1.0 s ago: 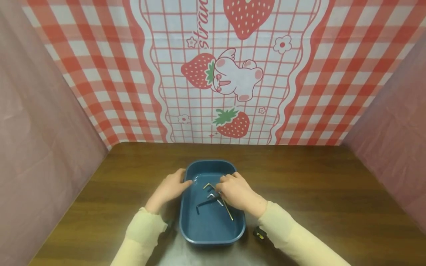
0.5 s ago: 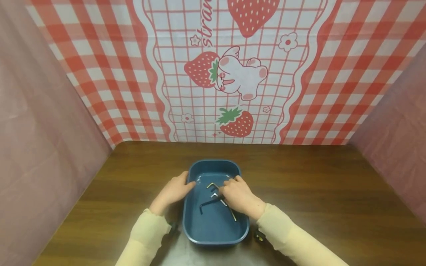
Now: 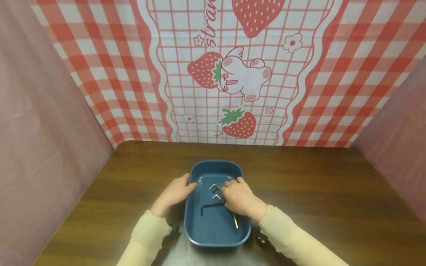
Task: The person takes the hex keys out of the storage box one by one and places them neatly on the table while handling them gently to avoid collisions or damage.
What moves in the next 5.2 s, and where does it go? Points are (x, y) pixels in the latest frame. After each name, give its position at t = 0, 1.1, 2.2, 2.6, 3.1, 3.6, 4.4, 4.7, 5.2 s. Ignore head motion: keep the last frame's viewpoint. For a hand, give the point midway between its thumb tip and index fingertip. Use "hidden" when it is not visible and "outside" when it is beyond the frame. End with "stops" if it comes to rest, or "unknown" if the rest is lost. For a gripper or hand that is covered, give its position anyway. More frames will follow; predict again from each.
long brass-colored hex key: (235, 218) (231, 210) (233, 205) (234, 201) (234, 197) (243, 195) (257, 191) (262, 193) (264, 197)
right hand: (230, 196) (225, 193) (228, 190) (230, 186) (232, 182) (240, 179) (255, 174) (259, 176) (261, 181)

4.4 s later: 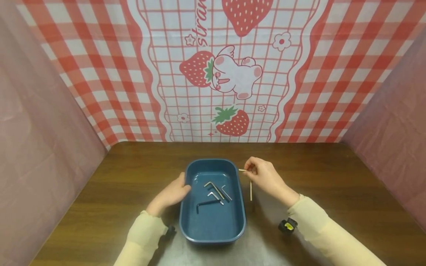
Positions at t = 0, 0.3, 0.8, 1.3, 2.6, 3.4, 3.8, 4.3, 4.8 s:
long brass-colored hex key: (251, 187) (255, 189) (258, 193) (255, 199) (254, 199) (253, 199) (253, 199) (251, 196) (251, 196)
right hand: (248, 171) (252, 173) (255, 178) (252, 185) (250, 187) (250, 187) (250, 187) (248, 176) (235, 175)

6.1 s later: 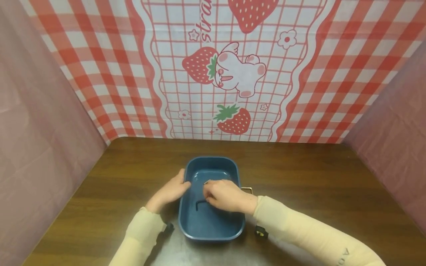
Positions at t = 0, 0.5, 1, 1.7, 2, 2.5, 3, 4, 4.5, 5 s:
large black hex key: (202, 201) (202, 201) (199, 203) (199, 205) (200, 206) (201, 204) (201, 199) (211, 185) (218, 186) (227, 187)

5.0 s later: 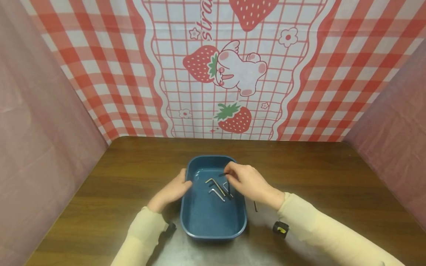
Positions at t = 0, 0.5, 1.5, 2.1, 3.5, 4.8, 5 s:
large black hex key: (229, 185) (237, 183) (250, 177) (260, 185) (267, 196) (260, 186) (260, 186)
right hand: (229, 176) (236, 173) (251, 167) (259, 173) (265, 184) stops

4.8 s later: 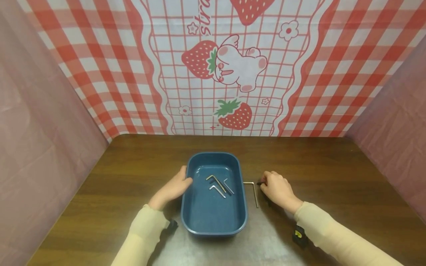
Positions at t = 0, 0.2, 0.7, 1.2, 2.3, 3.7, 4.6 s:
large black hex key: (260, 183) (259, 183) (259, 183) (259, 183) (265, 192) stops
right hand: (266, 183) (266, 183) (266, 183) (266, 182) (246, 167) (221, 178) (226, 179)

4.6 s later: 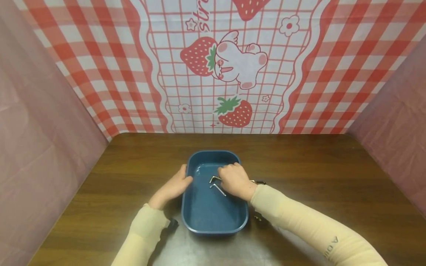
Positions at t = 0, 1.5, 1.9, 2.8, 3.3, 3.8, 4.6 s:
medium brass-colored hex key: (218, 179) (218, 172) (222, 170) (231, 162) (242, 163) (256, 167) (269, 177)
right hand: (227, 178) (225, 171) (227, 171) (236, 164) (247, 165) (261, 169) (273, 179)

